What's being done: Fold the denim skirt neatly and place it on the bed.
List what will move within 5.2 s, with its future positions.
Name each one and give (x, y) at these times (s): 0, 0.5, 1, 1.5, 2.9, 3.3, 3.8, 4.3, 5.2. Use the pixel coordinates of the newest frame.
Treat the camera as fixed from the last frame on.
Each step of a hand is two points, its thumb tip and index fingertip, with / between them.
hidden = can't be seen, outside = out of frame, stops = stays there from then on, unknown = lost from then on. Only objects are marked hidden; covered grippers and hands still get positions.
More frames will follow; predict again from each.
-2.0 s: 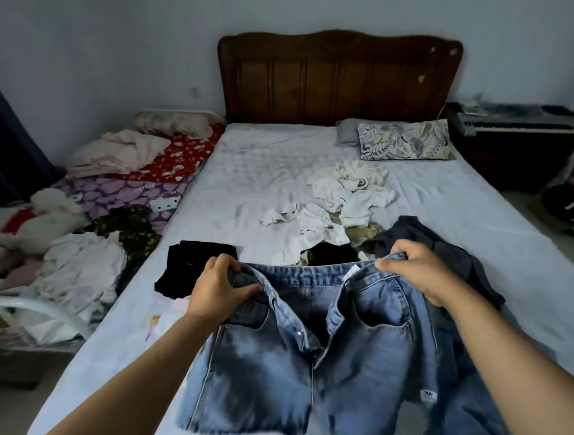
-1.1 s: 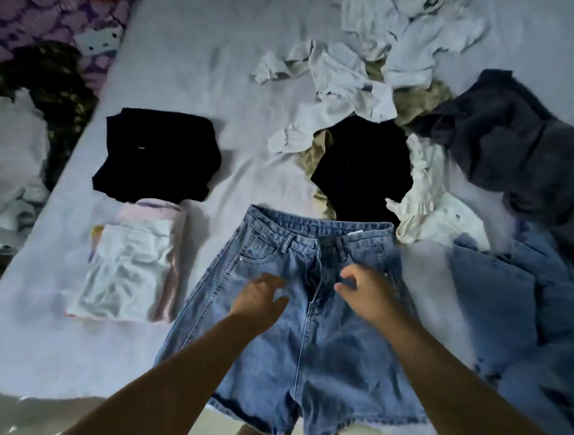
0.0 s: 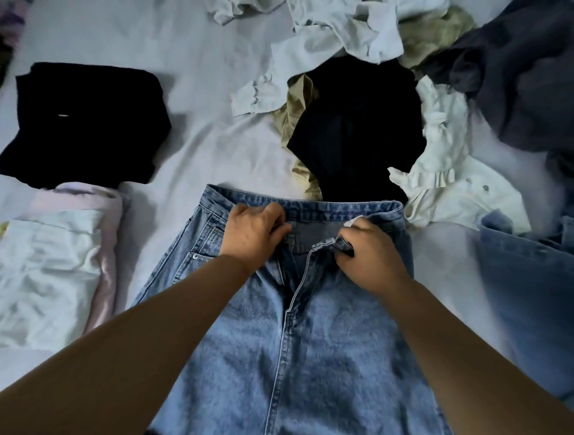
blue denim shorts: (289, 332) (285, 332) (287, 331) (282, 342) (278, 342) (279, 336) (280, 332) (286, 328) (287, 322)
left hand: (286, 225)/(275, 220) (288, 291)/(289, 278) (297, 299)/(297, 287) (306, 299)/(296, 289) (292, 302)/(290, 303) (295, 280)/(294, 282) (291, 236)/(294, 233) (290, 230)/(293, 221) (293, 223)/(289, 237)
right hand: (339, 248)/(349, 246) (353, 270)/(344, 258) (322, 301)/(336, 286) (276, 328)/(307, 323) (283, 322)/(309, 312) (288, 314)/(303, 316) (282, 316)/(297, 320) (303, 228)/(296, 205) (300, 238)/(297, 239)

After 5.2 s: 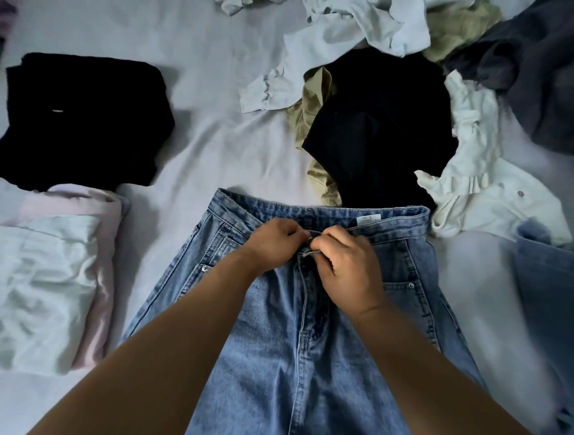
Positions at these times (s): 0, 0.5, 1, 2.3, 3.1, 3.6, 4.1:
left hand: (309, 231)/(305, 248) (310, 234)/(304, 253) (314, 263)/(310, 255) (320, 251)/(310, 250) (317, 243)/(306, 253) (228, 206)/(213, 204) (283, 280)/(266, 235)
right hand: (318, 249)/(315, 250) (315, 254)/(320, 249) (314, 251)/(315, 247) (321, 247)/(323, 242) (327, 239)/(343, 229) (410, 226)/(422, 225) (337, 274)/(347, 240)

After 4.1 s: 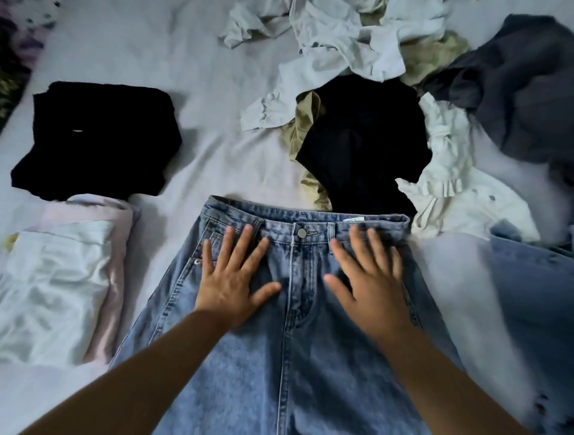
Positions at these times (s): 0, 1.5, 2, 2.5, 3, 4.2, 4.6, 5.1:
blue denim shorts: (291, 336) (299, 353) (300, 346) (251, 391) (177, 362) (205, 345) (217, 358) (208, 358)
left hand: (279, 276)/(264, 237) outside/(295, 400) (343, 428)/(325, 367) (233, 401)/(237, 348) (79, 354)/(96, 329) (153, 393)/(158, 333) outside/(163, 381) (170, 349)/(186, 296)
right hand: (328, 270)/(337, 241) (408, 405)/(425, 383) (431, 374)/(426, 314) (289, 412)/(302, 305) (98, 394)/(97, 323) outside/(279, 426) outside/(282, 428) (249, 369)/(263, 326)

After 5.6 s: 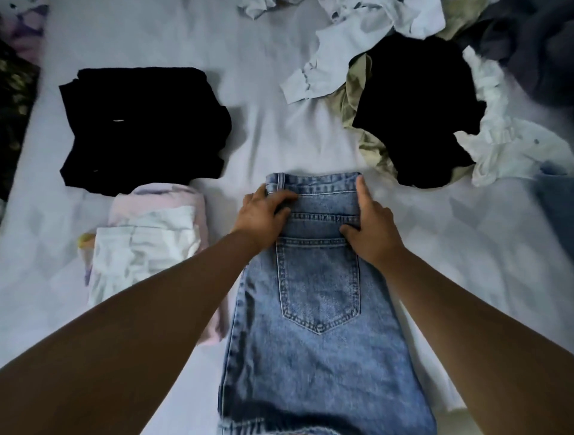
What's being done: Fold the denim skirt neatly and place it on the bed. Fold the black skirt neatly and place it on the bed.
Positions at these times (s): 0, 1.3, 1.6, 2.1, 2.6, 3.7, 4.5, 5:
blue denim shorts: (321, 305) (327, 364) (321, 356) (318, 351) (322, 360) (162, 116) (161, 129) (136, 120)
left hand: (288, 209)/(293, 192) outside outside/(309, 374) (314, 391)/(301, 331) (289, 416)/(284, 345) (74, 89)/(43, 23) (127, 88)/(128, 75) (338, 120)/(337, 107)
right hand: (341, 224)/(361, 172) outside outside/(356, 413) (343, 423)/(353, 350) (345, 410)/(364, 333) (149, 87)/(168, 17) (203, 116)/(211, 95) (401, 109)/(405, 108)

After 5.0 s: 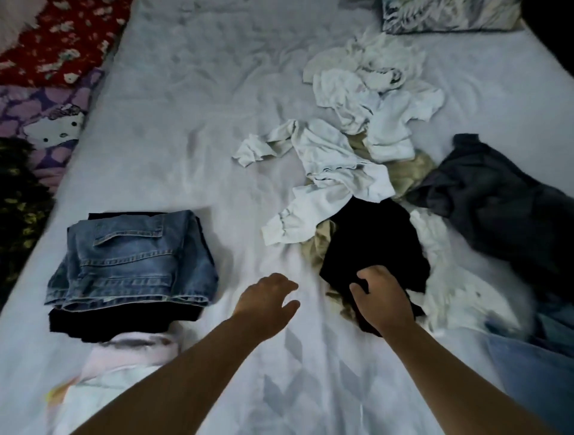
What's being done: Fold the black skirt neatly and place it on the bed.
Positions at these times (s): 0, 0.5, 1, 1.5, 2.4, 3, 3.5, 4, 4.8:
black buttoned shorts (skirt): (375, 256) (376, 260) (413, 297) outside outside outside outside outside outside
left hand: (300, 295)/(301, 275) (371, 293)/(374, 251) (385, 322)/(387, 310) (488, 375)/(508, 267) outside outside (421, 324)/(385, 279) outside outside
right hand: (354, 282)/(359, 274) (417, 286)/(406, 258) (463, 268)/(477, 274) outside unknown

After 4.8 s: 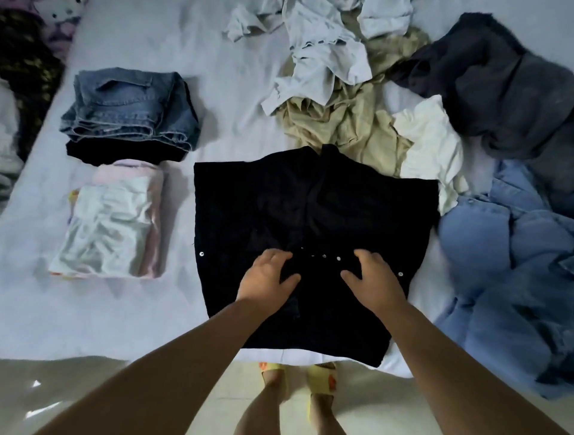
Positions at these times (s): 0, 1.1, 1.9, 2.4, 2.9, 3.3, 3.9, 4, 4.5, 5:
left hand: (298, 272)/(290, 249) (292, 254)/(290, 240) (287, 256)/(294, 258) (294, 259)/(294, 255) (294, 254)/(295, 253) (294, 252)/(294, 251) (297, 255)/(296, 257) (296, 255)/(295, 258) stops
right hand: (342, 268)/(354, 247) (302, 264)/(305, 254) (302, 267)/(299, 259) (306, 263)/(301, 254) (300, 253)/(305, 234) (304, 264)/(301, 241) (301, 267)/(312, 257) (300, 268)/(311, 258) (296, 270)/(303, 259) (299, 264)/(301, 258)

